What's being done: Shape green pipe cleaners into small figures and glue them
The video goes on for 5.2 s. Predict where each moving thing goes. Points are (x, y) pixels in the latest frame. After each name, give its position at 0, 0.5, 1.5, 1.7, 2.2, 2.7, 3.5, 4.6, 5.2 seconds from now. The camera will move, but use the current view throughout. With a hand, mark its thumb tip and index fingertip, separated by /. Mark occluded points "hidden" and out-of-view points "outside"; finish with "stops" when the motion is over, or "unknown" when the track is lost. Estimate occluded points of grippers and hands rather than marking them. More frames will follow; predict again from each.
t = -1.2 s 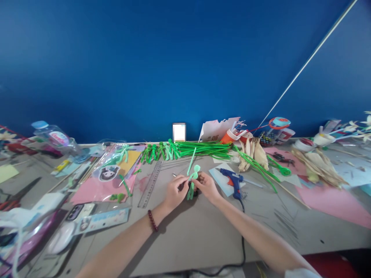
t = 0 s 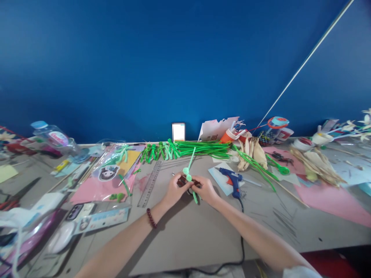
right hand: (193, 186)/(186, 181) (192, 186)/(186, 182) (191, 179)/(189, 180) (193, 180)/(192, 174) (194, 180)/(188, 180) (194, 181)/(190, 181) (193, 181)/(192, 182) (195, 179)/(192, 178) (194, 181)/(191, 183)

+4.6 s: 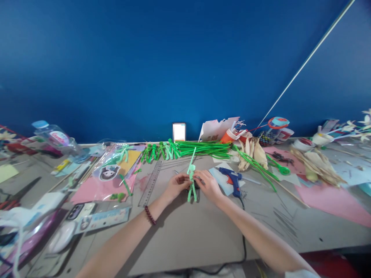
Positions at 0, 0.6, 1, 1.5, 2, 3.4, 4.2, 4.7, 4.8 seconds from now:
left hand: (193, 183)/(192, 180) (196, 187)/(192, 183) (195, 183)/(192, 181) (193, 184)/(190, 182) (190, 189)/(188, 186) (190, 179)/(188, 180) (193, 180)/(191, 181) (190, 179)/(191, 181) (193, 182)/(193, 184)

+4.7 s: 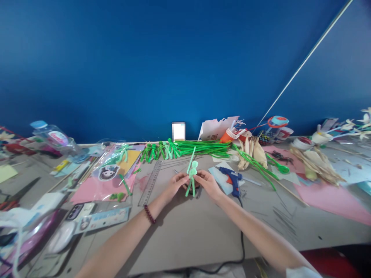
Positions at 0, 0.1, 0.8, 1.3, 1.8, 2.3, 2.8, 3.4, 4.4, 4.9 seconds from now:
light green pipe cleaner figure: (192, 175) (194, 174) (188, 169) (187, 169) (185, 171) (184, 172) (184, 172) (184, 172) (185, 170) (186, 169)
right hand: (193, 176)/(193, 176) (195, 174)/(194, 174) (190, 181)/(192, 179) (190, 182)/(191, 180) (190, 184)/(190, 183) (190, 185)/(190, 184) (189, 184)/(189, 184) (190, 182)/(191, 182) (190, 183)/(191, 179) (188, 186)/(190, 178)

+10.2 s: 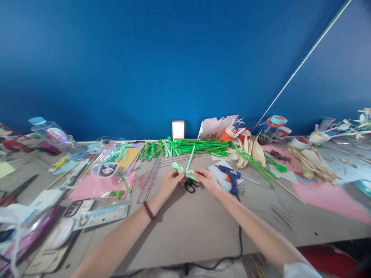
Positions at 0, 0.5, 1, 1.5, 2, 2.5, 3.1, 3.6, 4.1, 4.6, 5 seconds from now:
light green pipe cleaner figure: (184, 172) (186, 174) (184, 171) (186, 177) (187, 174) (189, 177) (190, 177) (190, 180) stops
left hand: (186, 172)/(184, 176) (189, 175)/(186, 180) (186, 171)/(186, 175) (187, 173)/(188, 180) (189, 176)/(189, 177) (192, 180)/(193, 182) (191, 178)/(189, 187) (192, 182)/(191, 187) (192, 181)/(193, 186) (189, 177)/(190, 178) (191, 179)/(191, 178)
right hand: (194, 174)/(191, 175) (193, 174)/(193, 174) (193, 174)/(192, 174) (189, 181)/(190, 180) (191, 177)/(191, 177) (192, 177)/(190, 175) (194, 177)/(191, 177) (195, 177)/(194, 180) (194, 177)/(192, 176) stops

